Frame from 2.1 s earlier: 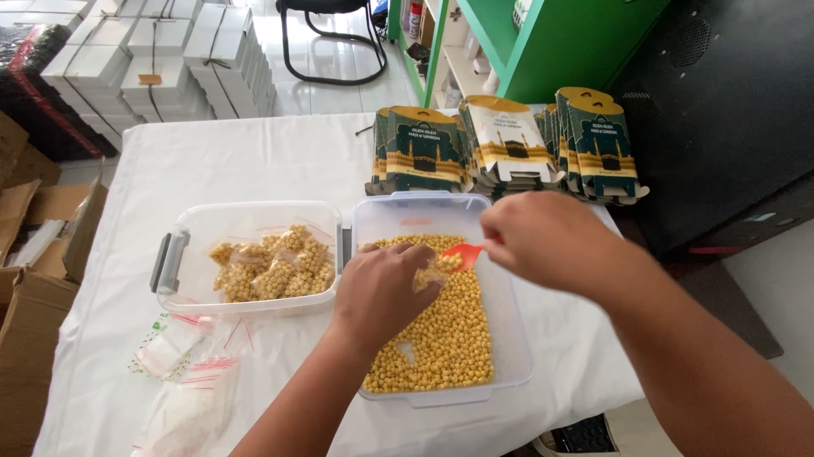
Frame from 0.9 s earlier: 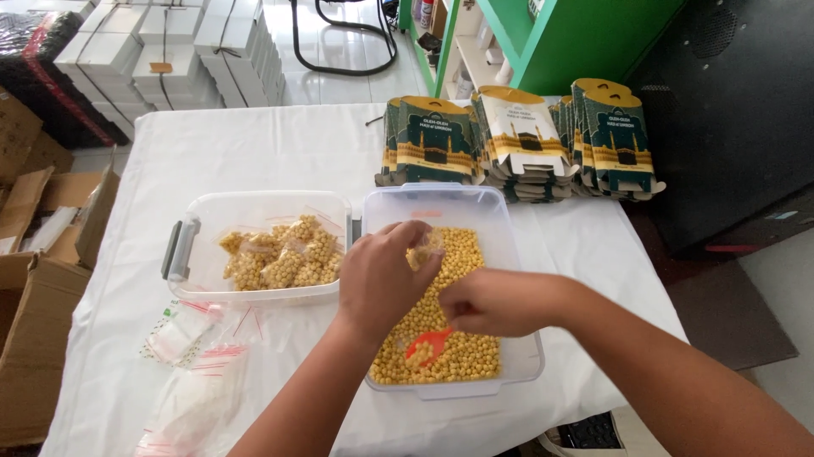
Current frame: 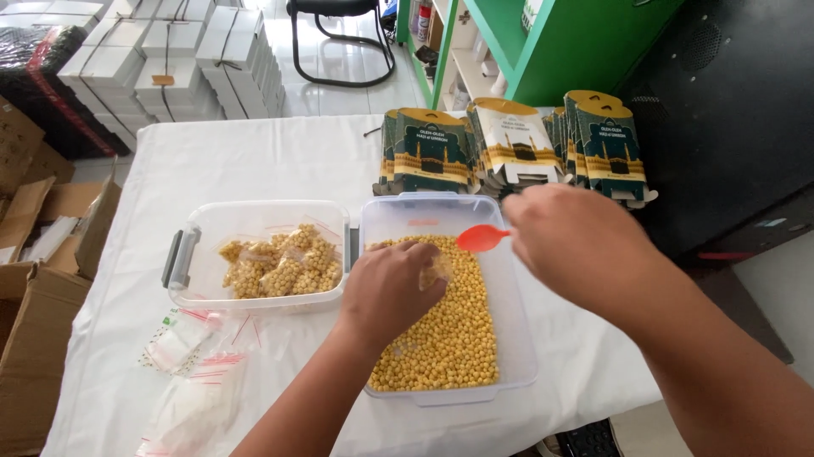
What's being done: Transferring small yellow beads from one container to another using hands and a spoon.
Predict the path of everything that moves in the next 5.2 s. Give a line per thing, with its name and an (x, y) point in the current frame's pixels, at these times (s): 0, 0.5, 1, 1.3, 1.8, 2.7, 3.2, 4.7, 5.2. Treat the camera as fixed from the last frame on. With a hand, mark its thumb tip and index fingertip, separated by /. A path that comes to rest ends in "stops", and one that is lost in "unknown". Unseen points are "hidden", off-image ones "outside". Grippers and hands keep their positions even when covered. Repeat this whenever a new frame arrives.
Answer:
red plastic spoon: (493, 236) (447, 359) (486, 282) (484, 244) (473, 246) (435, 340) stops
small clear zip bag: (435, 269) (427, 262) (430, 267) (434, 266) (432, 267) (424, 255) (435, 251) (231, 244) hidden
left hand: (438, 280)/(436, 257) (431, 269)/(429, 246) (435, 275)/(432, 253) (436, 277)/(434, 251) (432, 277)/(432, 254) (447, 264)/(414, 256) (433, 245)/(427, 242) (243, 223)/(233, 218) (232, 452)/(225, 448)
right hand: (519, 229)/(531, 243) (458, 343)/(467, 346) (502, 265)/(499, 276) (498, 227)/(514, 247) (496, 234)/(513, 245) (450, 287)/(447, 263) (445, 238)/(444, 243) (441, 253)/(451, 264) (447, 262)/(456, 272)

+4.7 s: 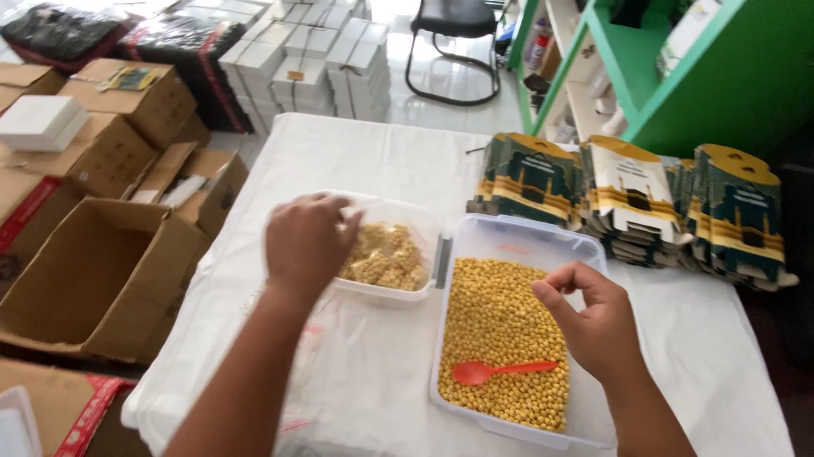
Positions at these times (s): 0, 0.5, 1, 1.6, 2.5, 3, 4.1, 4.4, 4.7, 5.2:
small clear zip bag: hidden hidden (289, 415) (286, 411) (533, 292) (547, 282) (543, 277) stops
left hand: (360, 215)/(352, 208) (303, 415)/(297, 409) (283, 426)/(277, 441) (267, 413)/(260, 420) (534, 280)/(534, 276) (551, 287)/(546, 284) (535, 285)/(538, 283) (534, 287)/(539, 284) (543, 294)/(539, 288) (534, 283)/(538, 282)

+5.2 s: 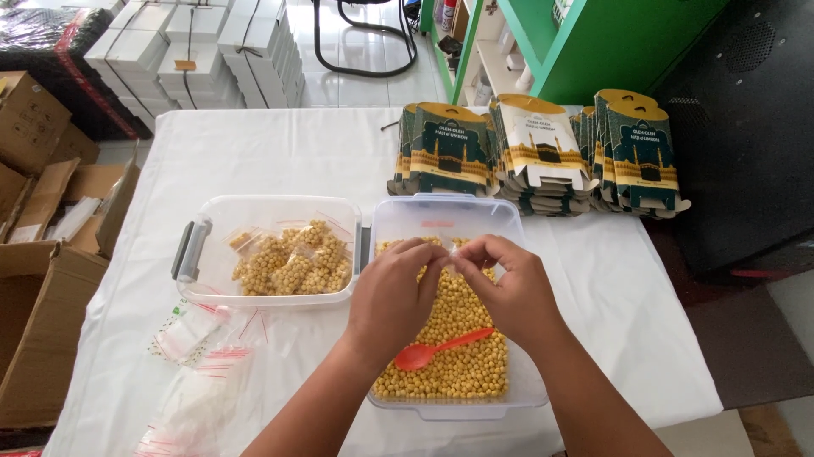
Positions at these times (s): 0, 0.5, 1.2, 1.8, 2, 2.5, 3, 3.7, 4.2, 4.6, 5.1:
red plastic spoon: (441, 347) (441, 347) (441, 347) (441, 347) (441, 358) (438, 352) (434, 347) (517, 257) (499, 249) (456, 346) (485, 312)
small clear zip bag: (450, 251) (453, 255) (467, 268) (437, 253) (439, 254) (436, 243) (432, 250) (446, 268) (447, 273) (436, 264) (438, 265)
left hand: (442, 258)/(448, 256) (454, 286)/(465, 222) (464, 284)/(474, 258) (453, 270)/(442, 236) (461, 270)/(440, 241) (451, 252)/(429, 220) (452, 261)/(436, 225) (461, 282)/(451, 249) (457, 282)/(453, 258) (450, 274)/(445, 245) (450, 277)/(443, 250)
right hand: (454, 262)/(454, 265) (459, 265)/(464, 266) (458, 258)/(473, 283) (477, 299)/(471, 301) (465, 344)/(467, 355) (470, 272)/(471, 280) (453, 337)/(453, 342) (543, 240)/(531, 252) (515, 237)/(528, 253) (472, 330)/(474, 339) (505, 303)/(495, 309)

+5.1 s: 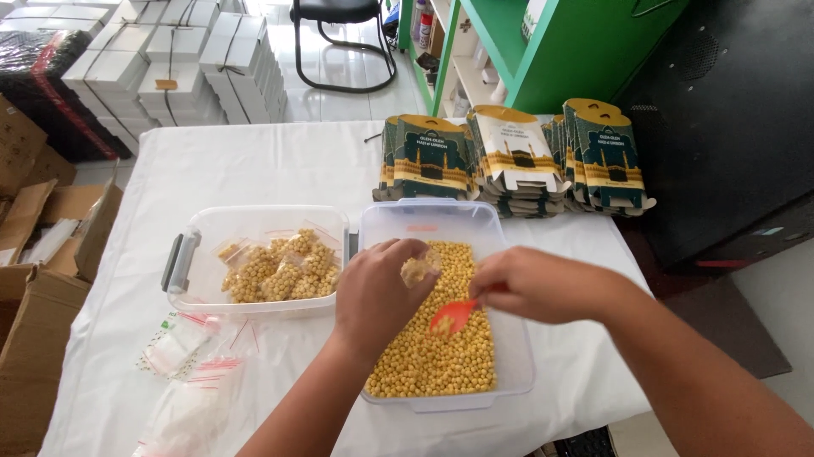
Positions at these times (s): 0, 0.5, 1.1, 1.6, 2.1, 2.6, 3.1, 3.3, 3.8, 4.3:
red plastic spoon: (466, 308) (475, 254) (424, 331) (453, 328) (478, 254) (457, 298) (441, 358) (456, 332) (476, 250) (474, 263)
right hand: (483, 298)/(475, 306) (484, 241)/(502, 257) (448, 321)/(450, 327) (467, 316)/(457, 324) (491, 240)/(498, 256) (486, 284)/(484, 301) (455, 349)/(453, 355) (468, 318)/(457, 330) (493, 237)/(492, 247) (496, 257)/(503, 271)

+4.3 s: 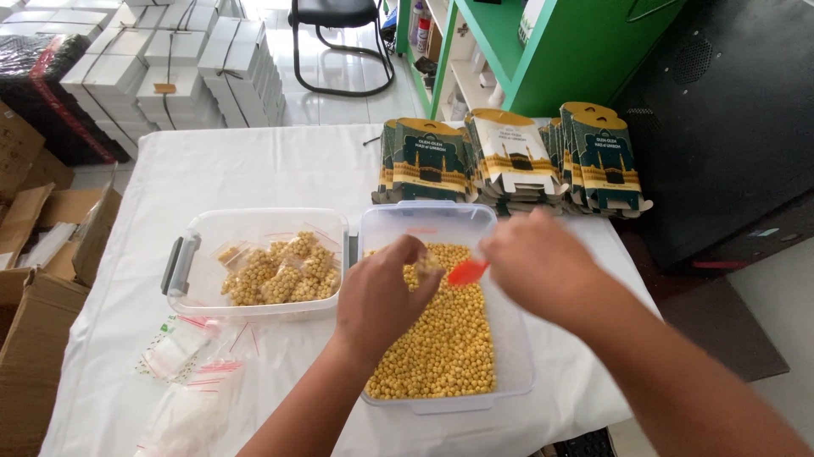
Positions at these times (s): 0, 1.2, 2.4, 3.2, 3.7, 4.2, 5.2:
red plastic spoon: (476, 268) (434, 346) stops
left hand: (435, 273)/(425, 256) (418, 247)/(423, 249) (427, 259)/(426, 260) (407, 246)/(407, 251) (240, 225)/(234, 213) outside/(226, 456) outside/(203, 448)
right hand: (498, 263)/(504, 276) (448, 241)/(447, 243) (433, 256)/(435, 263) (432, 250)/(443, 254) (424, 267)/(439, 272) (436, 271)/(448, 281) (425, 284)/(442, 294)

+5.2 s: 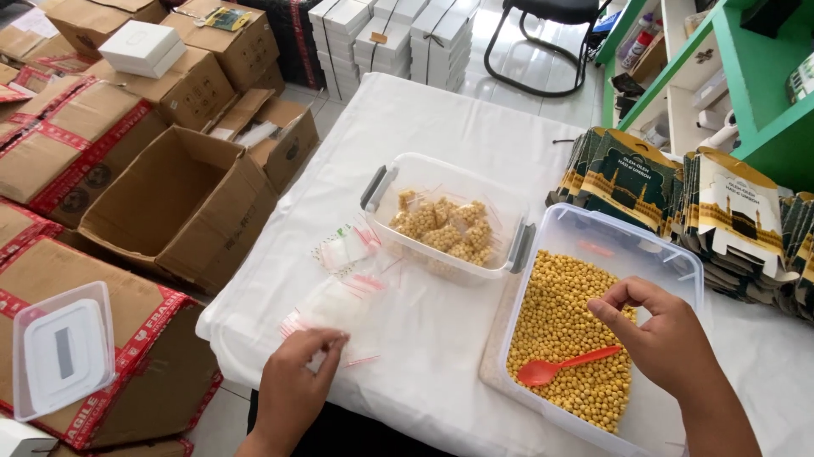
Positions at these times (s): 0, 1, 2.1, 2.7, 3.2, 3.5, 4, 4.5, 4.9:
small clear zip bag: (352, 350) (633, 277) (636, 289) (619, 284) (618, 285) (626, 288) (629, 291) (630, 297) (633, 297)
left hand: (340, 343)/(347, 339) (622, 276)/(639, 246) (629, 287)/(633, 289) (609, 288)/(607, 293) (611, 285)/(604, 292) (620, 297)/(611, 301) (624, 308)/(653, 282) (626, 316)/(647, 290) (633, 315)/(656, 285)
right hand: (594, 303)/(606, 321) (644, 279)/(634, 280) (613, 291)/(635, 310) (621, 285)/(623, 308) (627, 286)/(628, 301) (614, 296)/(627, 285) (633, 284)/(624, 313) (624, 287)/(626, 314) (636, 284)/(633, 313)

